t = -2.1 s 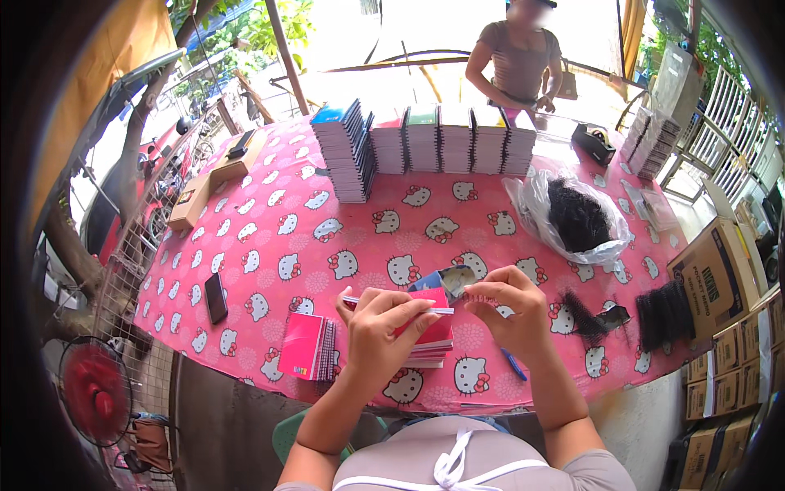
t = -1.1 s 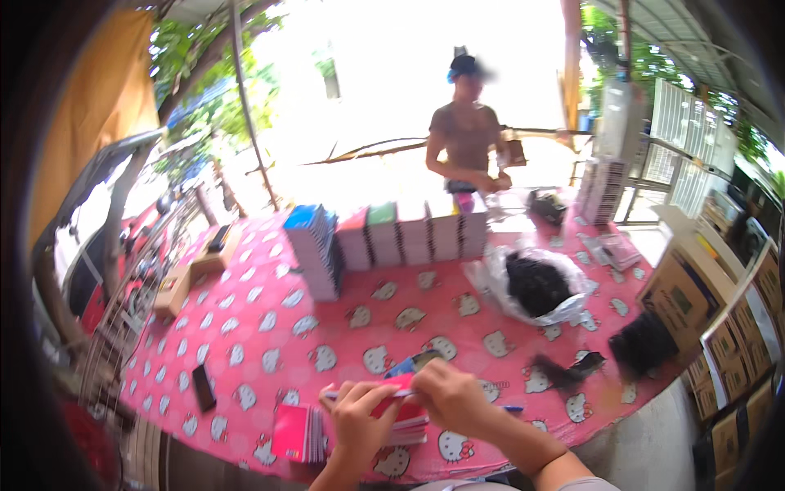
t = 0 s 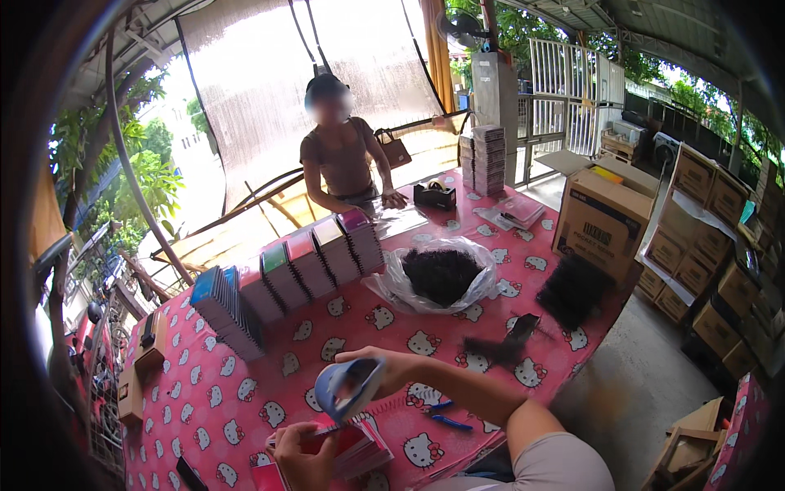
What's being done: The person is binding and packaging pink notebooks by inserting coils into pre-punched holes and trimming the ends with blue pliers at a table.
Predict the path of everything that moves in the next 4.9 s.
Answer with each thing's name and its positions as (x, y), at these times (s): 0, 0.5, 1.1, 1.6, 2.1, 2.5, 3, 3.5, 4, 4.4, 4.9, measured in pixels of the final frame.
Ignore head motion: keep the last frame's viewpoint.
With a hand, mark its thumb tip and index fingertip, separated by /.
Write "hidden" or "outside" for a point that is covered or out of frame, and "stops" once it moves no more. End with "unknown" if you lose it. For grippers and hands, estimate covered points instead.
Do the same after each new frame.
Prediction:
pink notebook: (314, 442) (316, 441) (317, 441) (331, 458) (354, 477) (361, 488) (356, 476) (267, 489) outside outside (281, 488)
blue slipper: (350, 385) (309, 390) (307, 387) (378, 383) stops
black spiral coil: (374, 411) (345, 419) (325, 426) hidden hidden hidden (371, 458) (246, 487) outside outside outside
left hand: (333, 431)/(313, 427) (296, 444)/(275, 429) (284, 452)/(272, 441) (323, 452)/(316, 439) (343, 464)/(337, 451) (350, 474)/(334, 462) (349, 481)/(325, 460) outside outside outside outside
right hand: (357, 375)/(347, 359) (336, 387)/(313, 372) (335, 391)/(317, 373) (346, 457)/(323, 421) (352, 470)/(346, 452) (357, 479)/(352, 465) outside/(351, 466) outside outside outside/(250, 487) (272, 463)/(268, 455)

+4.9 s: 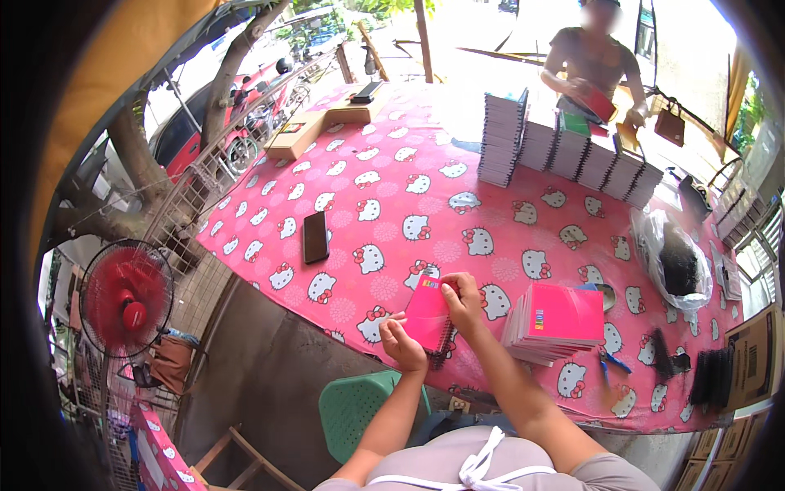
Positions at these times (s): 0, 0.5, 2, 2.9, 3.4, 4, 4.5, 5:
blue slipper: (599, 296) (599, 296) (599, 296) (599, 296) (599, 296) (572, 297) (616, 284) (615, 266)
black spiral coil: (445, 336) (455, 323) stops
left hand: (389, 320)/(399, 317) (424, 299)/(408, 277) (572, 306)/(573, 294) (571, 312)/(581, 297) (568, 318)/(575, 296) (564, 320)/(568, 302) (578, 315)/(574, 300) (555, 310)/(548, 284)
right hand: (443, 287)/(445, 276) (588, 305)/(607, 285) (598, 308)/(604, 293) (597, 317)/(602, 305) (598, 312)/(607, 307) (577, 319)/(581, 288) (624, 293)/(626, 267) (614, 285)/(613, 259)

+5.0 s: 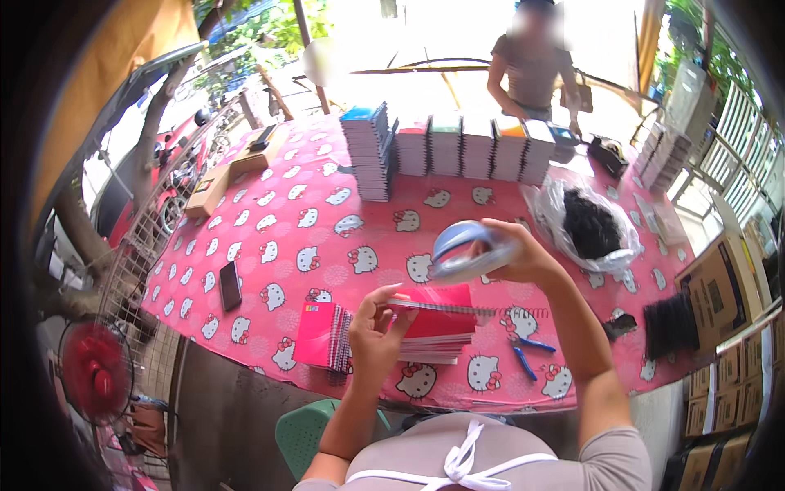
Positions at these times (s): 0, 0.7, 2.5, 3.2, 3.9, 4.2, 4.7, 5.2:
pink notebook: (429, 319) (404, 281) hidden hidden hidden hidden hidden hidden
pink notebook: (442, 296) (442, 296) (442, 296) (434, 299) (435, 313) (461, 313) stops
blue slipper: (470, 252) (502, 297) stops
black spiral coil: (478, 312) (423, 278) hidden hidden hidden hidden hidden hidden
left hand: (414, 309)/(399, 286) (420, 323)/(412, 316) (280, 337)/(278, 339) (327, 314)/(302, 290) (439, 306)/(440, 298) (443, 299)/(443, 293) (438, 297)/(441, 290) (447, 297)/(444, 284)
right hand: (480, 271)/(473, 245) (509, 335)/(522, 306) (494, 345)/(506, 329) (435, 290)/(447, 276) (429, 324)/(441, 288) (555, 304)/(587, 279) (575, 313)/(585, 308) (518, 286)/(518, 278)

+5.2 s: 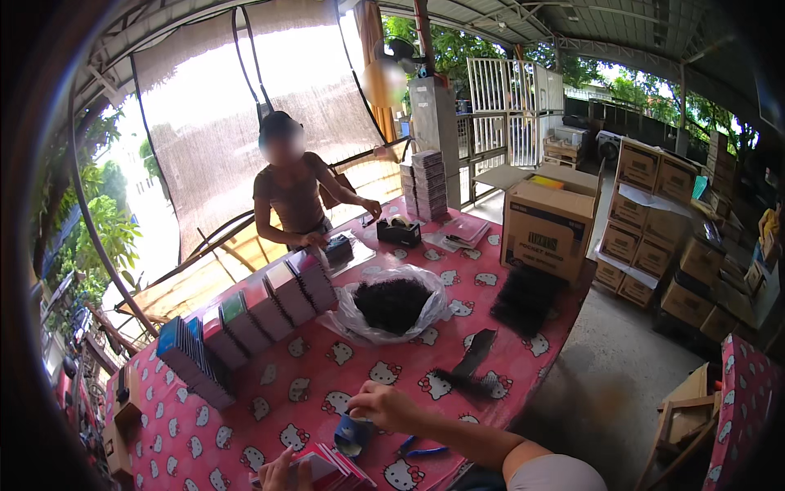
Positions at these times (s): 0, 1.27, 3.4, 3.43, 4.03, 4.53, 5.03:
pink notebook: (307, 468) (299, 471) (318, 446) (316, 441) (306, 438) (272, 444) (356, 490)
blue slipper: (353, 432) (353, 432) (322, 362) (323, 373) (339, 380) (373, 414) (373, 414)
black spiral coil: hidden (329, 453) (303, 445) (302, 441) (292, 440) (259, 434) hidden
left hand: (303, 459)/(293, 452) (318, 461)/(309, 454) (302, 454)/(274, 444) (299, 453)/(273, 443) (284, 469)/(270, 459) (253, 465)/(243, 463) (331, 487)/(312, 483)
right hand: (354, 410)/(352, 403) (319, 457)/(317, 442) (327, 397)/(308, 385) (323, 402)/(305, 387) (360, 382)/(348, 371) (380, 377)/(370, 362) outside/(275, 424)

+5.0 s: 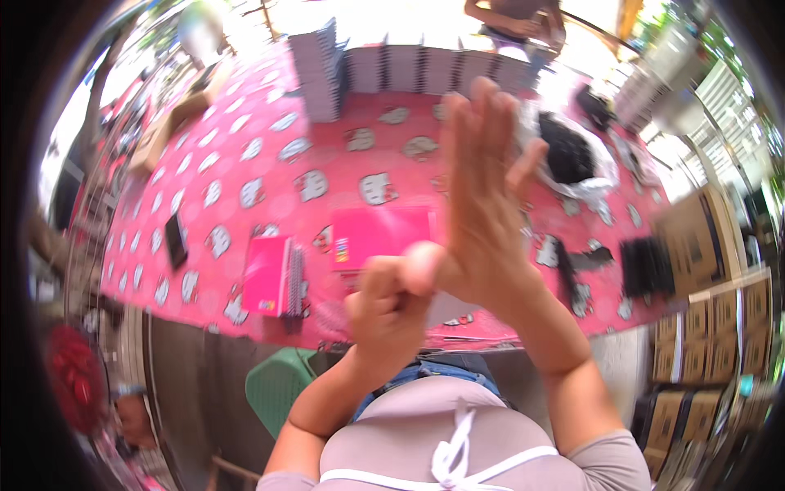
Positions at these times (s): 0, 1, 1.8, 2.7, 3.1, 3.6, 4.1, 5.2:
pink notebook: (442, 301) (516, 356) (520, 334) (154, 316) (135, 457) (128, 462) (162, 326) (372, 218)
black spiral coil: hidden hidden (542, 309) (141, 303) (113, 442) (101, 445) (210, 277) (474, 215)
left hand: (426, 278)/(410, 257) (544, 306)/(552, 265) (495, 316)/(502, 284) (146, 339)/(142, 316) (134, 470)/(120, 450) (128, 461)/(120, 449) (146, 331)/(138, 308) (362, 201)/(350, 183)
right hand: (388, 302)/(456, 151) (579, 252)/(633, 215) (576, 326)/(573, 307) (165, 290)/(152, 284) (116, 409)/(105, 407) outside/(90, 422) (222, 284)/(206, 255) (477, 207)/(485, 208)

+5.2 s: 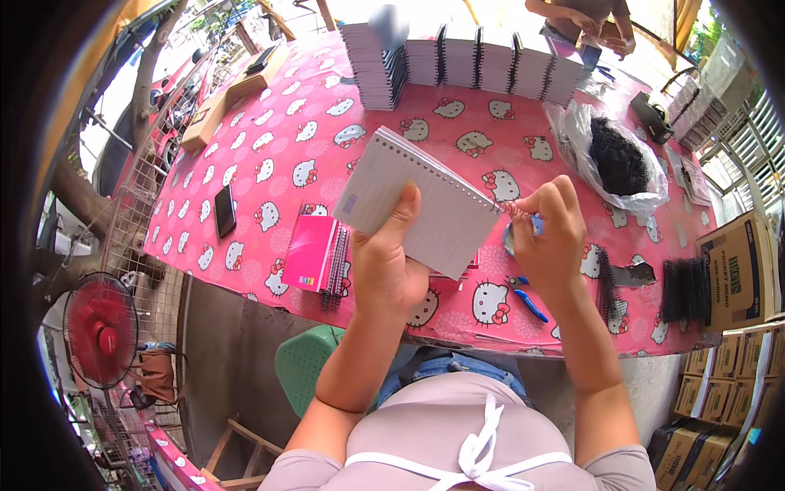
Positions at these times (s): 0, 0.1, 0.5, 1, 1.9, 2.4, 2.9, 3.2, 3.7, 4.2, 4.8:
pink notebook: (417, 204) (413, 198) (380, 208) (392, 201) (335, 217) (340, 220) (414, 213) (409, 216) (439, 222) stops
black spiral coil: (518, 211) (511, 206) (475, 202) (480, 202) hidden hidden hidden hidden hidden hidden hidden
left hand: (408, 186)/(398, 168) (402, 186)/(391, 166) (362, 194)/(364, 180) (368, 182)/(377, 172) (310, 202)/(317, 188) (320, 210)/(323, 196) (395, 215)/(383, 187) (401, 207)/(356, 160) (428, 201)/(431, 188) (444, 194)/(446, 185) (450, 205)/(446, 193)
right hand: (521, 203)/(529, 205) (511, 201)/(523, 202) (479, 205)/(479, 190) (483, 205)/(485, 192) (475, 291)/(494, 277) (529, 314)/(539, 306) (453, 225)/(462, 197) (433, 212)/(441, 193) (453, 217)/(457, 201) (546, 274)/(556, 272) (482, 204)/(485, 189)

